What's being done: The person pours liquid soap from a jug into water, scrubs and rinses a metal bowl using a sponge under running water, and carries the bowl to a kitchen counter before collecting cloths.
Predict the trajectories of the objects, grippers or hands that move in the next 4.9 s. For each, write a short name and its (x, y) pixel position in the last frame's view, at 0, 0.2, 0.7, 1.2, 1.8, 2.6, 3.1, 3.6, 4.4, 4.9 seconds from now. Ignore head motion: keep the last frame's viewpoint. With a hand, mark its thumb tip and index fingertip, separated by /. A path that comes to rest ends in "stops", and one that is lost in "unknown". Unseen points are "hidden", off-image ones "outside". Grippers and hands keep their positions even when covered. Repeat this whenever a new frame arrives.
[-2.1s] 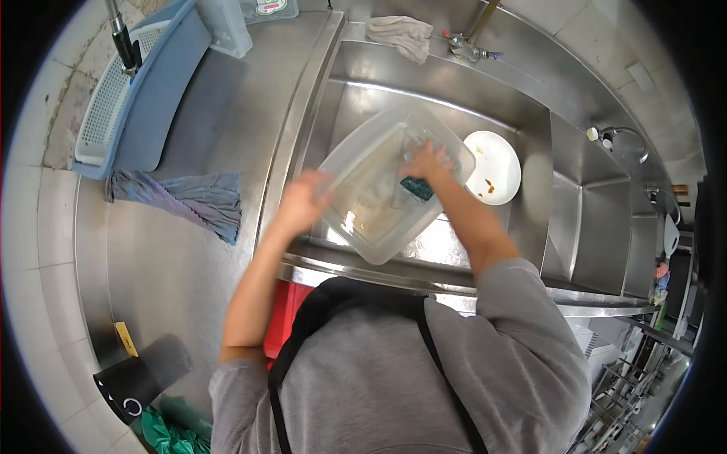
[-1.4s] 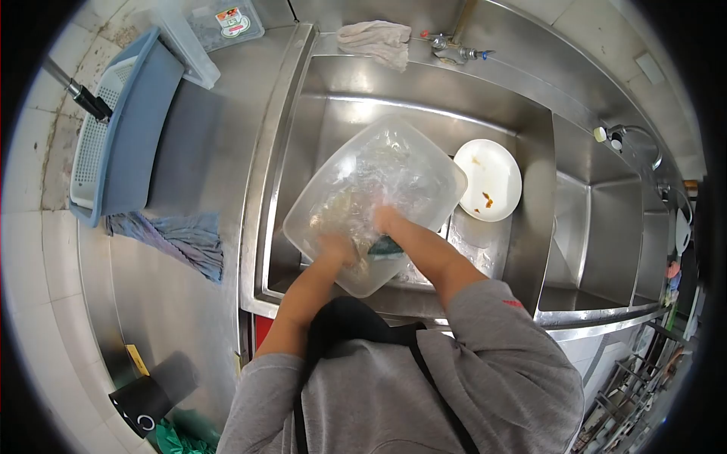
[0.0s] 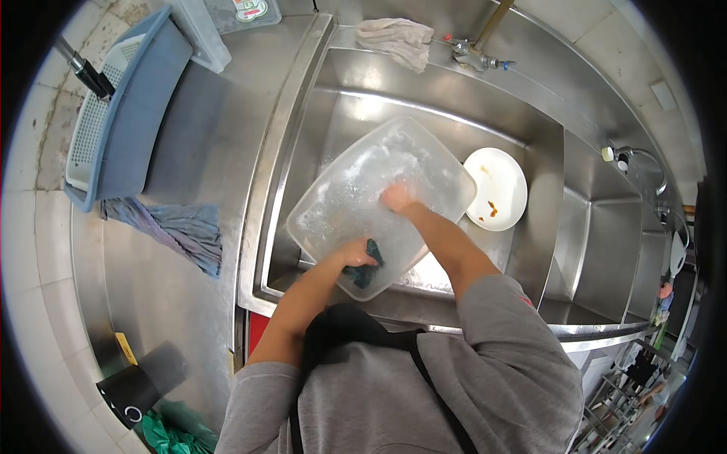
gray and green sponge: (363, 264) (352, 235) (351, 203) (359, 210) (369, 217) (367, 219) (371, 218) (375, 217) hidden hidden
left hand: (376, 261)/(377, 242) (357, 230)/(352, 216) (339, 187)/(356, 187) (344, 199)/(328, 200) (347, 193)/(358, 194) (348, 195)/(360, 195) (371, 218)/(350, 191) (352, 197)/(361, 196) (367, 232)/(362, 233) (365, 184)/(350, 181)
right hand: (384, 199)/(389, 192) (397, 174)/(406, 161) (345, 203)/(356, 193) (387, 176)/(394, 165) (364, 186)/(370, 188) (359, 192)/(362, 194) (392, 183)/(399, 157) (370, 185)/(373, 190) (372, 229)/(372, 218) (374, 173)/(384, 156)

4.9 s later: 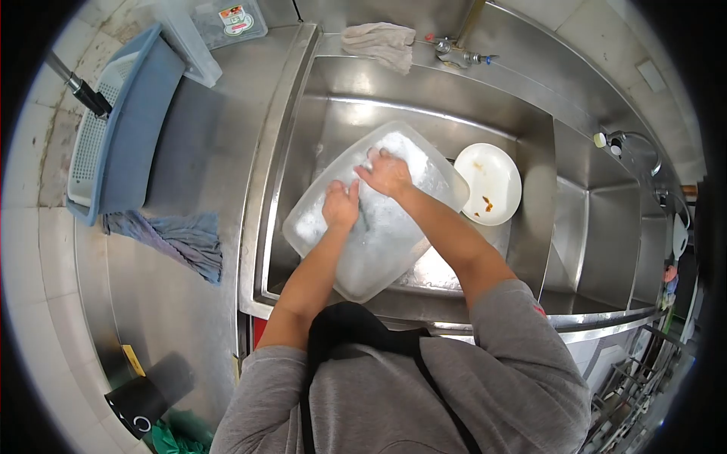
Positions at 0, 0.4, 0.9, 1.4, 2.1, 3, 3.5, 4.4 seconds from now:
clear plastic tub: (376, 211) (376, 211) (373, 211) (374, 202) (224, 179) (187, 127) (176, 132) (177, 117)
blue-purple cloth: (170, 238) (170, 238) (170, 238) (170, 238) (170, 238) (170, 238) (170, 238) (145, 230)
left hand: (358, 187)/(343, 184) (358, 234)/(350, 234) (321, 259)/(320, 269) (288, 250)/(292, 260) (173, 278)/(183, 286) (129, 198)/(138, 204) (116, 211)/(124, 216) (103, 225)/(80, 224)
right hand: (365, 175)/(375, 158) (379, 220)/(377, 204) (432, 162)/(442, 160) (464, 145)/(473, 146) (241, 67)/(250, 56) (200, 35)/(207, 21) (177, 139)/(210, 100) (201, 138)/(224, 112)

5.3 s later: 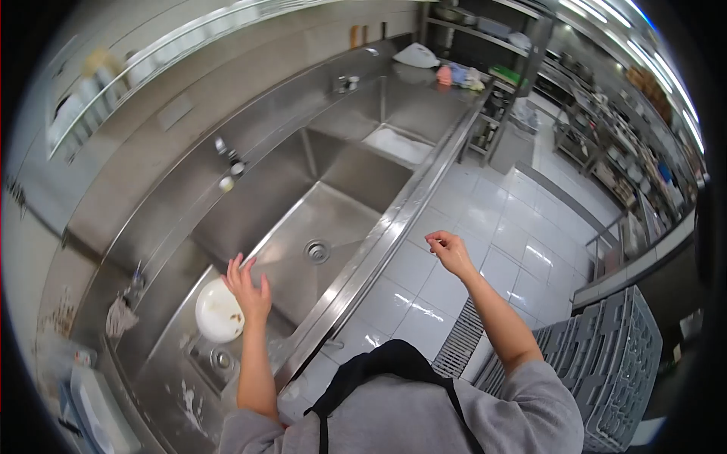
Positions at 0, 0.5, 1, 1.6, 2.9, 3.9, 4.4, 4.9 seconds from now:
white plastic jug scoop: (417, 56) (417, 56) (417, 56) (417, 56) (391, 87) (388, 82) (383, 87) (407, 100)
left hand: (260, 276)/(250, 260) (337, 151)/(334, 142) (401, 102)/(393, 98) (356, 85)/(352, 82) (413, 93)/(406, 93) (394, 83)/(383, 82) (376, 88)/(373, 90) (388, 105)/(388, 110)
right hand: (429, 242)/(427, 240) (525, 298)/(527, 302) (539, 249)/(539, 254) (495, 94)/(494, 94) (389, 76)/(382, 75) (402, 70)/(393, 67) (437, 60)/(434, 55) (423, 57)/(422, 56)

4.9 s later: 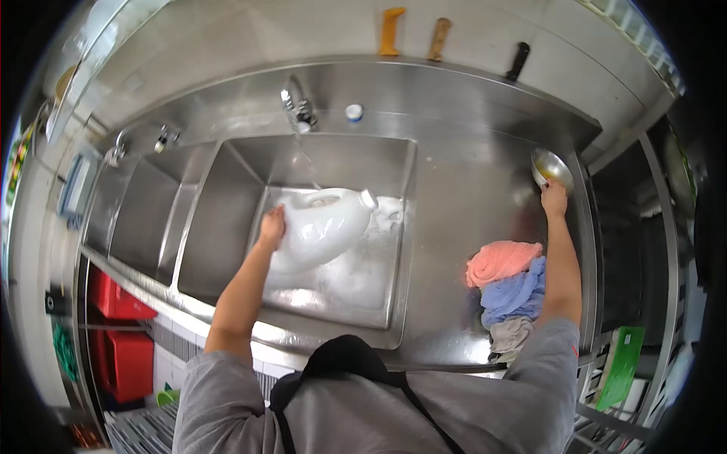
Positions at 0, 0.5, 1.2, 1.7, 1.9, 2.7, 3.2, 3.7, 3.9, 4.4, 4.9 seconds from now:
white plastic jug scoop: (321, 227) (217, 215) (101, 256) (92, 233) (85, 220) (75, 204) (58, 228) (67, 235) stops
small metal bowl: (551, 171) (352, 192) (326, 155) (276, 256) (243, 254) (130, 221) (123, 210) (118, 201) (107, 186) (92, 198) (97, 205)
left hand: (282, 204)/(288, 209) (196, 233)/(214, 223) (96, 265)/(107, 256) (88, 236)/(94, 235) (82, 222)/(85, 223) (80, 205)/(79, 202) (58, 231)/(56, 229) (68, 226)/(66, 225) (73, 224)/(70, 225) (86, 196)/(86, 192) (83, 185)/(82, 182)
right hand: (545, 186)/(548, 182) (363, 190)/(365, 177) (319, 143)/(332, 142) (289, 237)/(291, 241) (248, 236)/(255, 239) (123, 221)/(134, 226) (120, 208)/(130, 213) (115, 198)/(124, 201) (106, 198)/(110, 200) (95, 210)/(94, 206) (99, 219)/(98, 215)

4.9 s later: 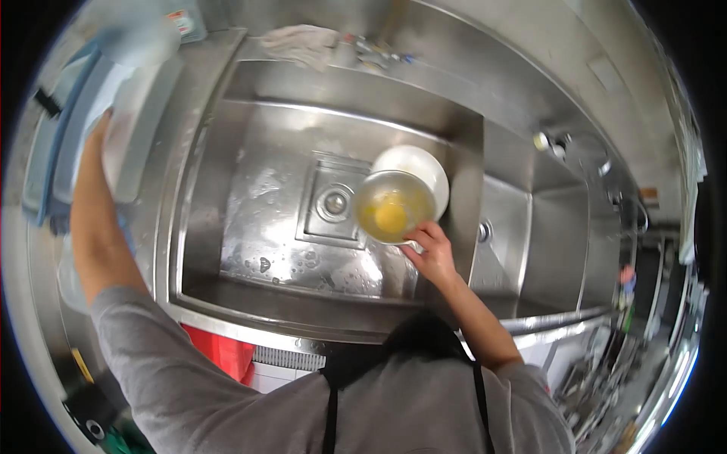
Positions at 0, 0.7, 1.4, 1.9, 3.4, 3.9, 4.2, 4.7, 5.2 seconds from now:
gray and green sponge: hidden hidden (123, 27) (522, 230) (628, 242) (624, 242) (623, 241) (624, 250) (614, 244)
small metal bowl: (394, 207) (405, 234) (397, 214) (517, 235) (626, 248) (624, 237) (623, 234) (620, 242) (613, 235)
left hand: (115, 111)/(109, 103) (146, 49)/(148, 50) (137, 42)/(132, 45) (511, 236)/(506, 197) (621, 253)/(622, 238) (623, 242)/(626, 227) (622, 240)/(626, 226) (624, 239)/(622, 227) (615, 241)/(613, 226)
right hand: (404, 248)/(408, 238) (408, 271)/(413, 261) (406, 253)/(411, 240) (505, 273)/(516, 269) (623, 245)/(629, 239) (619, 240)/(622, 231) (617, 240)/(620, 232) (616, 250)/(620, 239) (611, 238)/(609, 233)

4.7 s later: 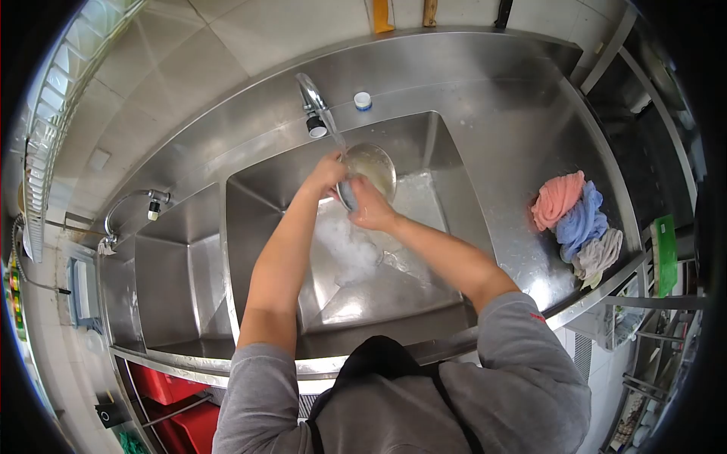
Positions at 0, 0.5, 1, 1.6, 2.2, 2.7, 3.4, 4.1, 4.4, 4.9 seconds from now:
gray and green sponge: (349, 194) (344, 198) (348, 191) (330, 200) (347, 180) (332, 209) (358, 186) (333, 202) (354, 206) (360, 195)
small metal bowl: (366, 177) (351, 178) (355, 191) (352, 199) (350, 198) (343, 195) (351, 198) (351, 186) (355, 189) (360, 199)
left hand: (347, 169)/(344, 148) (335, 191)/(321, 169) (347, 213)/(328, 185) (344, 221)/(332, 199) (353, 217)/(333, 197) (340, 221)/(319, 192) (349, 190)/(334, 186) (339, 212)/(324, 180) (343, 203)/(326, 181) (348, 194)/(341, 187)
right hand: (349, 206)/(350, 176) (343, 189)/(341, 182) (352, 199)/(346, 182) (331, 205)/(332, 190) (344, 192)/(346, 176) (337, 216)/(330, 200) (338, 193)/(341, 194) (341, 209)/(338, 199) (349, 214)/(344, 198) (342, 199)/(354, 197)

